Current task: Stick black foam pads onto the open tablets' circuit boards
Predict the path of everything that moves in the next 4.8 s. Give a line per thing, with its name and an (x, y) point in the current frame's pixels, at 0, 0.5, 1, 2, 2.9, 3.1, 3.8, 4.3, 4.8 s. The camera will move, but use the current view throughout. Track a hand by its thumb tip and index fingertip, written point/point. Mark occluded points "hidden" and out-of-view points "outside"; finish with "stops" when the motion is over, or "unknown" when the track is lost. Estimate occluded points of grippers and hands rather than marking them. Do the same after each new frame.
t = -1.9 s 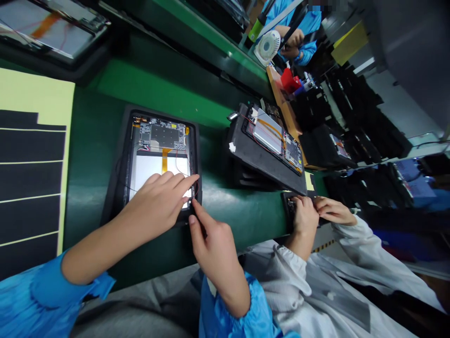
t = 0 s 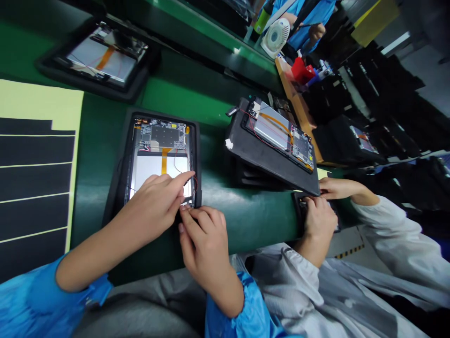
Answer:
left hand: (180, 189)/(191, 174) (173, 190)/(189, 175) (166, 193)/(186, 176) (158, 191)/(186, 182) (156, 192)/(185, 184) (162, 193)/(187, 181) (179, 198)/(207, 193) (179, 196)/(206, 192) (178, 196)/(203, 190)
right hand: (182, 226)/(175, 208) (182, 218)/(174, 209) (181, 208)/(178, 207) (180, 211)/(174, 207) (184, 227)/(176, 210) (184, 226)/(177, 208) (181, 228)/(176, 210) stops

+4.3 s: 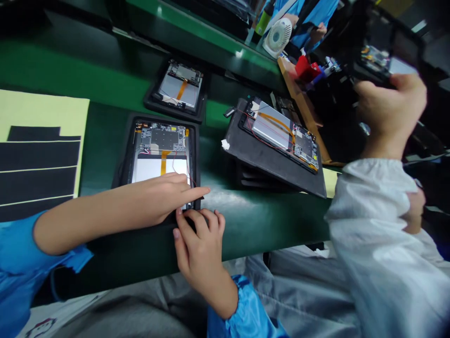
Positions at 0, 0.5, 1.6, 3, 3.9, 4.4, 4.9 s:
left hand: (178, 198)/(205, 194) (177, 198)/(202, 192) (168, 201)/(205, 195) (173, 201)/(206, 196) (180, 205)/(210, 204) (182, 198)/(212, 199) (182, 195)/(207, 186)
right hand: (179, 230)/(175, 210) (179, 230)/(175, 210) (179, 229)/(174, 211) (179, 228)/(174, 212) (179, 229)/(174, 218) (179, 228)/(174, 214) (190, 208)/(186, 201)

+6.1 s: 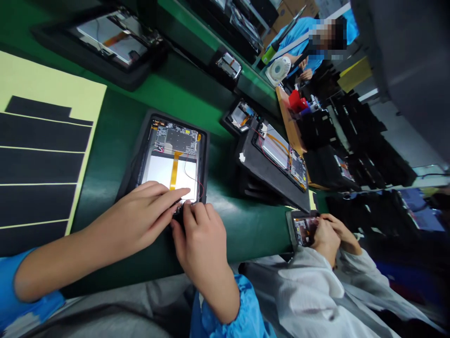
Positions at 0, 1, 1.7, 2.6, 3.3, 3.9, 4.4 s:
left hand: (174, 205)/(188, 192) (170, 209)/(196, 196) (178, 223)/(192, 215) unknown
right hand: (175, 219)/(179, 209) (189, 216)/(187, 203) (194, 214)/(190, 200) (244, 195)/(252, 171) (199, 221)/(208, 196) (216, 204)/(228, 182) (206, 202)/(214, 179)

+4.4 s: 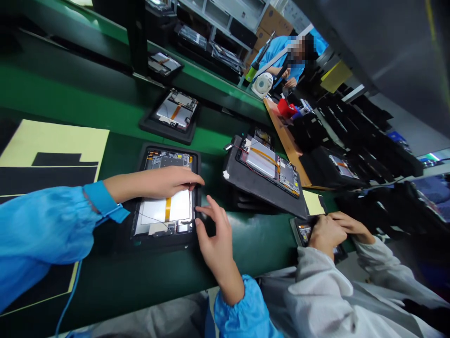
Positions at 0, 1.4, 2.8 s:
left hand: (189, 184)/(202, 185) (193, 191)/(209, 193) (189, 179)/(204, 180)
right hand: (200, 220)/(205, 197) (193, 237)/(192, 214) (196, 189)/(195, 186)

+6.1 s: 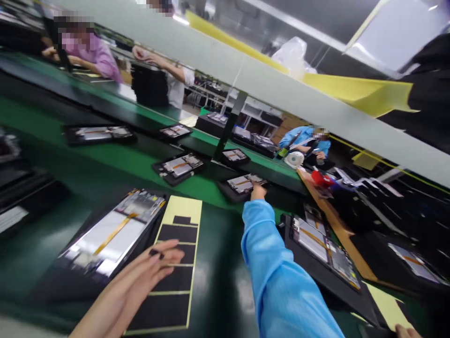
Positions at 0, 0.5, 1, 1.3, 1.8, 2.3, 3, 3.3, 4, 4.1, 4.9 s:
small black foam pad: (156, 253) (160, 321) hidden hidden hidden hidden hidden hidden hidden hidden (225, 257)
small black foam pad: hidden hidden (184, 222) (177, 218) (175, 220) (182, 201) (263, 289) hidden hidden hidden (226, 281)
small black wired speaker: hidden hidden hidden hidden hidden hidden (239, 287) (243, 290) (254, 299) (255, 300) (230, 308)
left hand: (157, 254)/(171, 241) (152, 304)/(187, 298) (181, 272)/(180, 248) (183, 271)/(183, 246) (182, 247)/(180, 232) (182, 247)/(180, 231) (217, 313)/(231, 306) (231, 301)/(244, 282) (230, 292)/(241, 270) (226, 291)/(239, 268) (221, 284)/(231, 260)

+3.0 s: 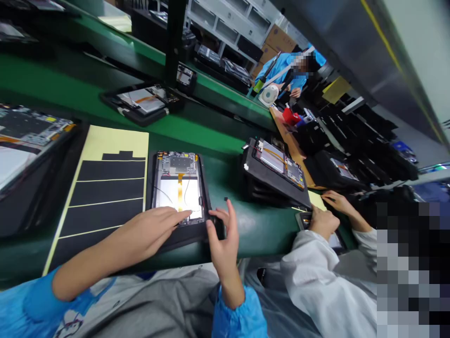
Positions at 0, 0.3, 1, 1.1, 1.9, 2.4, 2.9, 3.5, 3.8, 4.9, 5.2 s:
small black foam pad: (226, 199) hidden hidden hidden (186, 198) (191, 195) (191, 198) hidden hidden hidden hidden
small black wired speaker: (201, 201) (205, 203) (215, 206) (216, 206) (190, 217) (191, 216) (192, 214) (197, 219) (197, 223) hidden hidden
left hand: (176, 224)/(193, 216) (194, 213)/(207, 197) (193, 207)/(205, 189) (189, 206)/(202, 187) (182, 202)/(192, 180) (182, 203)/(191, 180) (182, 203)/(192, 180) (196, 203)/(215, 196) (200, 203)/(218, 195) (201, 198)/(214, 180) (200, 196)/(214, 178)
right hand: (213, 219)/(229, 198) (206, 208)/(215, 182) (215, 206)/(224, 185) (219, 203)/(230, 184) (195, 221)/(185, 198) (193, 221)/(188, 198) (198, 214)/(189, 199) (196, 244)/(197, 220) (194, 247)/(194, 223) (200, 220)/(192, 201) (197, 217)/(192, 201)

